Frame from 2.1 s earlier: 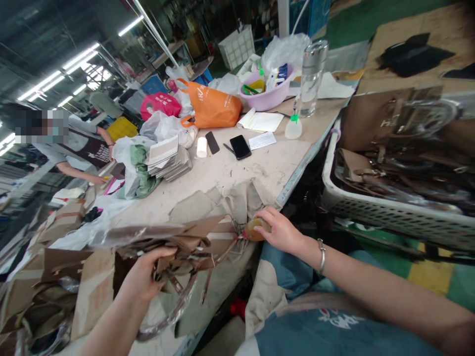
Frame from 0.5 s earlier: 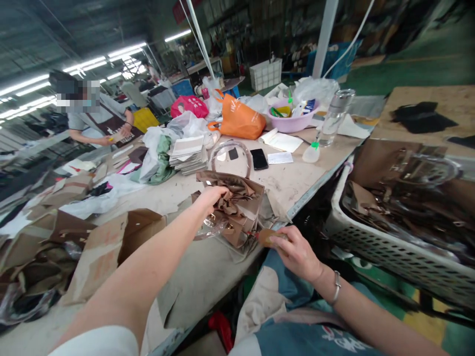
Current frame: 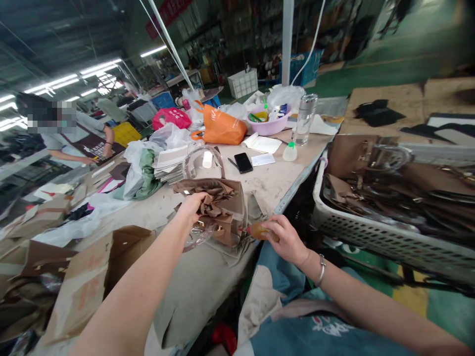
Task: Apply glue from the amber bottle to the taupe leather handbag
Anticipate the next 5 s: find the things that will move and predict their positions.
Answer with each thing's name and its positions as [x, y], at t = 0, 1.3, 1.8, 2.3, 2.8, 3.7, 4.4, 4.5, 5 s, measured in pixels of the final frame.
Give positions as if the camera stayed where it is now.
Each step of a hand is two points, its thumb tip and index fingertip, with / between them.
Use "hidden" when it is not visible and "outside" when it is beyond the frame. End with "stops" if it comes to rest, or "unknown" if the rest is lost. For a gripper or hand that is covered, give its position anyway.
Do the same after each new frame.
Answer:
amber glue bottle with red nozzle: [260, 230] [259, 230] [264, 223] [265, 222] [266, 214] [267, 212] [269, 211] [269, 212] [274, 187]
right hand: [267, 234]/[262, 228] [267, 231]/[261, 226] [271, 225]/[265, 220] [270, 222]/[267, 216] [273, 214]/[272, 209] [271, 212]/[270, 207] [272, 210]/[272, 205] [272, 209]/[273, 205] [276, 186]/[279, 182]

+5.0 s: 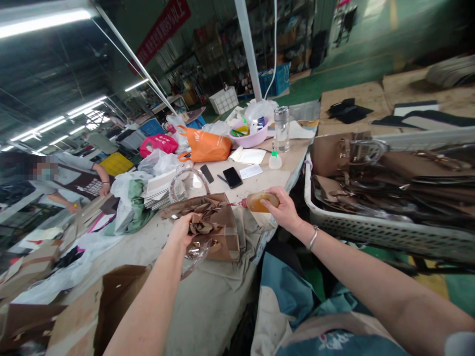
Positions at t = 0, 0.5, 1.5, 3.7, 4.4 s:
amber glue bottle with red nozzle: [260, 203] [261, 217] [260, 205] stops
right hand: [263, 201]/[265, 196] [263, 214]/[264, 209] [263, 202]/[266, 197] stops

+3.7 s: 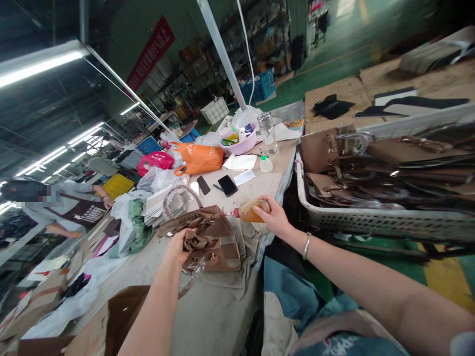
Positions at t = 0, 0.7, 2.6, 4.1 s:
taupe leather handbag: [204, 238] [204, 240] [166, 242] [192, 247]
amber glue bottle with red nozzle: [252, 211] [253, 213] hidden [247, 229]
left hand: [196, 231]/[198, 228] [196, 232]/[199, 229] [161, 243]/[163, 238] [184, 244]/[186, 240]

